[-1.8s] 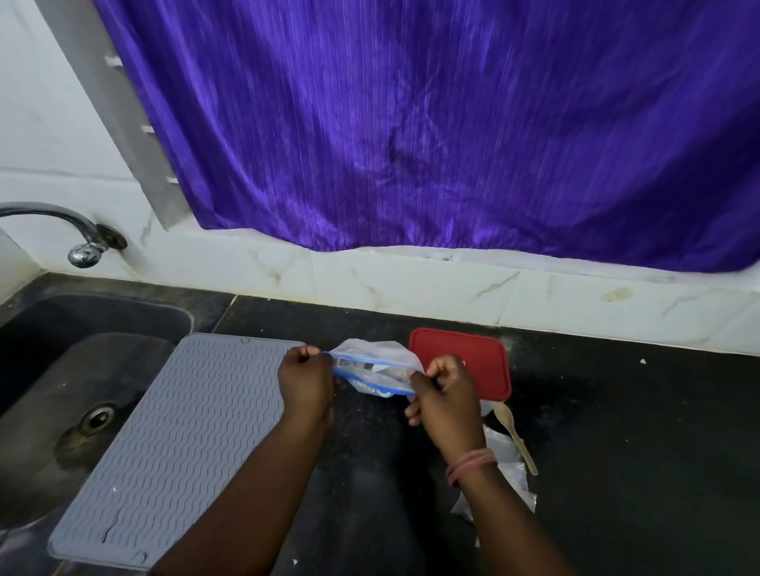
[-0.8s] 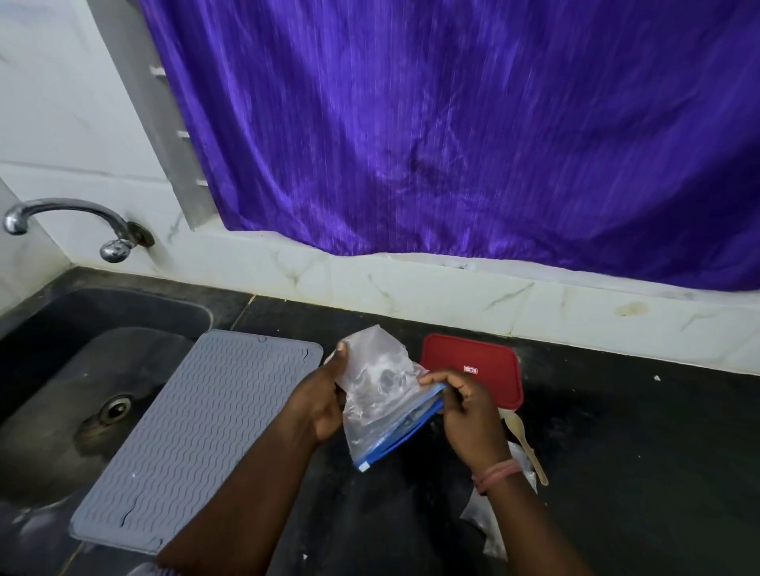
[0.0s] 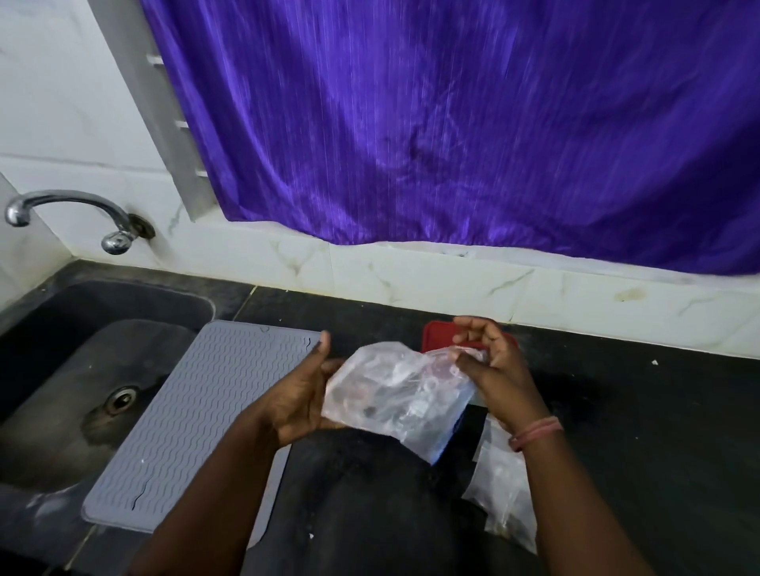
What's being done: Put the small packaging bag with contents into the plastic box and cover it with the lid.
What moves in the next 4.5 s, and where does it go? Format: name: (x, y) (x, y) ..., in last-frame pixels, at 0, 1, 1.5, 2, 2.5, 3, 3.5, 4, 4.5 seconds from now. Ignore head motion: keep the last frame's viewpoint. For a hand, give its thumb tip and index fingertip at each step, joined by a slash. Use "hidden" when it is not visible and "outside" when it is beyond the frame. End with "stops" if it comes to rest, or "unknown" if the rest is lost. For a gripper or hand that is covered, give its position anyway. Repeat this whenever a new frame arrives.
clear zip bag with blue seal: (401, 395) (409, 374) (381, 353) (421, 375) (406, 387) (384, 369) (401, 357) (392, 356) (365, 383)
left hand: (332, 341)/(369, 368) (358, 353)/(374, 365) (321, 332)/(332, 350) (339, 352)/(352, 354) (329, 348)/(342, 371) (314, 339)/(330, 357) (380, 352)/(376, 337) (378, 355)/(386, 351) (328, 341)/(330, 343)
right hand: (454, 358)/(455, 326) (453, 321)/(457, 323) (435, 351)/(448, 340) (450, 346)/(453, 337) (456, 331)/(456, 352) (438, 372)/(438, 376) (429, 352)/(436, 351) (398, 356)/(381, 336) (414, 342)/(403, 330)

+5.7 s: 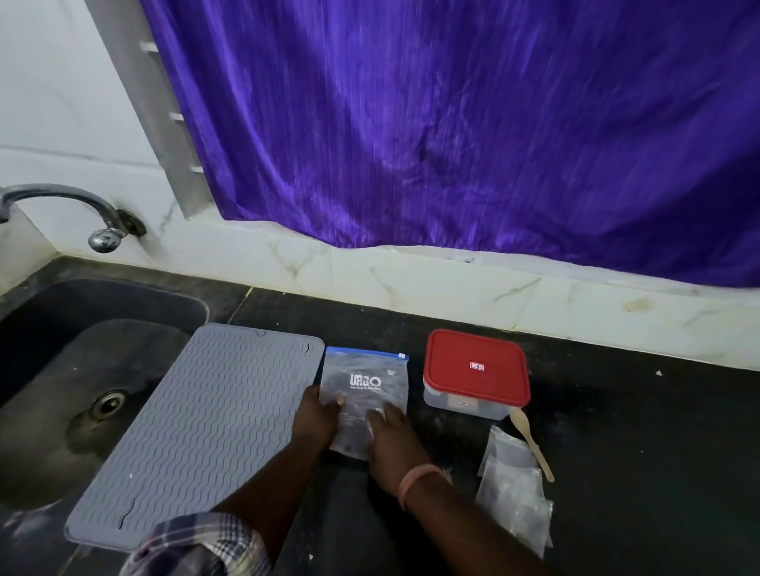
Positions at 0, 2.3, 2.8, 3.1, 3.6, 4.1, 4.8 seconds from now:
red plastic lid: (476, 367) (572, 407) (565, 411) stops
clear plastic box: (469, 398) (513, 400) (502, 404) (489, 405) (468, 400) (471, 388) (468, 390)
small clear spice packet: hidden (495, 493) (495, 493) (494, 482) (457, 370) (433, 390) (448, 393)
left hand: (342, 398)/(330, 397) (429, 386)/(416, 392) (434, 398)/(419, 396) (427, 400)/(417, 400) (414, 391)/(412, 380) (410, 384)/(410, 376) (414, 393)/(404, 397)
right hand: (373, 444)/(367, 410) (624, 433)/(604, 438) (510, 465)/(520, 465) (506, 472)/(509, 470) (478, 361)/(466, 366) (439, 373)/(447, 371) (515, 449)/(513, 459)

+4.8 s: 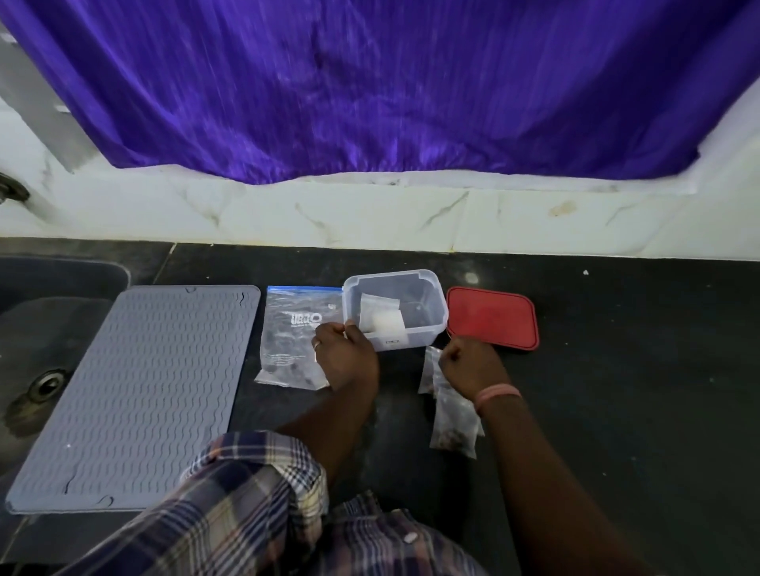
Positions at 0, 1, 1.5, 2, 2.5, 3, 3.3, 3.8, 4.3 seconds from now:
small clear spice packet: (452, 401) (396, 295) (380, 312) (378, 316) stops
small clear spice packet: (455, 430) (455, 430) (455, 430) (455, 430) (456, 422) (451, 396) (422, 320) (373, 309) hidden
left hand: (345, 321)/(338, 327) (373, 301)/(383, 290) (347, 315)/(344, 291) (352, 304)/(347, 288) (446, 395)/(436, 383) (447, 381)/(440, 378) (409, 310)/(405, 312) (349, 312)/(347, 290) (389, 313)/(407, 299)
right hand: (446, 357)/(445, 367) (405, 282)/(415, 274) (396, 293)/(408, 296) (395, 294)/(401, 291) (474, 388)/(480, 393) (461, 406)/(464, 406) (426, 327)/(435, 327) (381, 305)/(387, 304) (441, 278)/(435, 293)

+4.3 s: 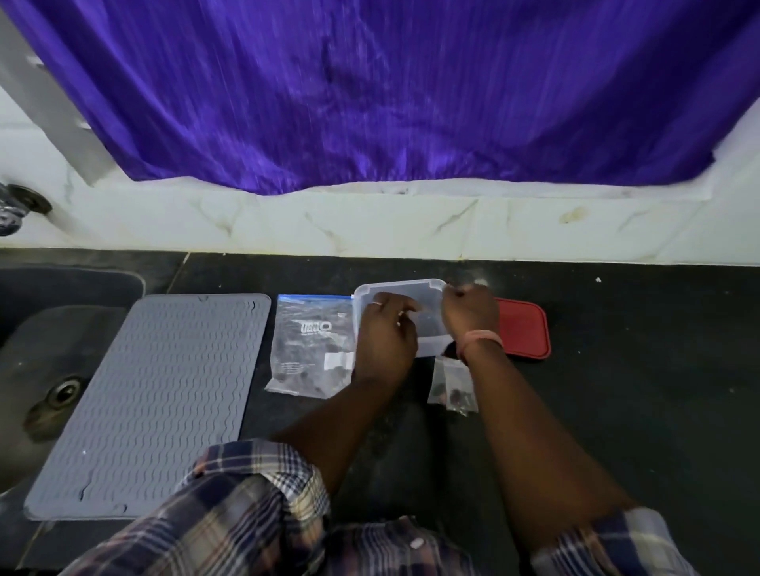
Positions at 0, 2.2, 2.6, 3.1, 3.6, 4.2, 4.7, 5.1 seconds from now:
small clear spice packet: hidden (398, 310) (402, 314) (426, 320) (426, 320) hidden hidden hidden
small clear spice packet: (454, 385) (454, 385) (454, 385) (451, 412) (454, 389) (449, 324) (416, 314) (422, 318)
left hand: (399, 322)/(416, 308) (392, 318)/(401, 314) (389, 330)/(404, 311) (447, 371)/(450, 374) (440, 400)/(443, 403) (423, 324)/(429, 310) (367, 332)/(371, 317) (366, 337)/(372, 317)
right hand: (450, 287)/(445, 302) (413, 310)/(422, 303) (412, 320)/(418, 305) (473, 349)/(479, 353) (453, 394)/(471, 391) (466, 329)/(467, 320) (432, 296)/(435, 287) (395, 321)/(409, 313)

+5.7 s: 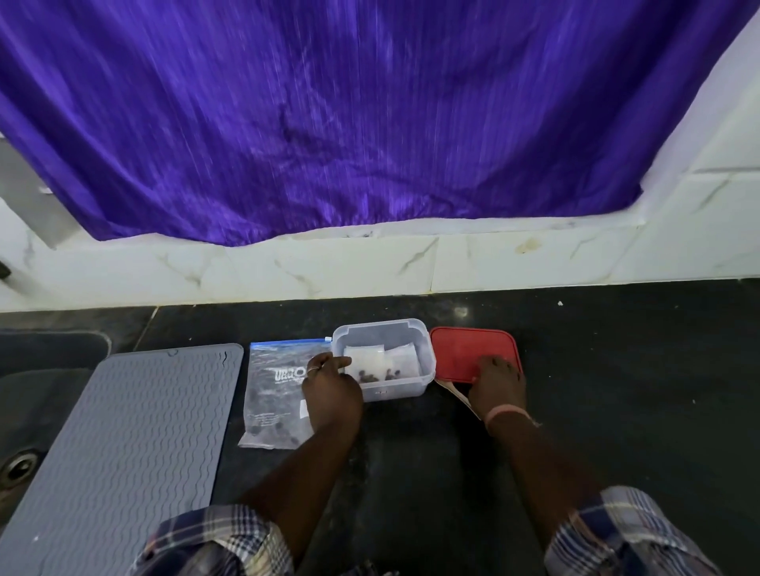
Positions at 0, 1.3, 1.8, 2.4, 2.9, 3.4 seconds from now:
red plastic lid: (474, 354) (374, 339) (384, 347) stops
clear plastic box: (384, 359) (374, 380) (381, 385) (389, 383) stops
small wooden spoon: (456, 393) (456, 393) (456, 393) (456, 393) (456, 393) (463, 372)
left hand: (340, 379)/(345, 359) (336, 351)/(332, 343) (343, 364)/(336, 350) (325, 335)/(330, 352) (329, 332)/(338, 349) (335, 352)/(333, 357)
right hand: (482, 387)/(480, 369) (403, 354)/(424, 345) (419, 359)/(433, 353) (427, 335)/(427, 341) (427, 330)/(422, 342) (465, 391)/(465, 396)

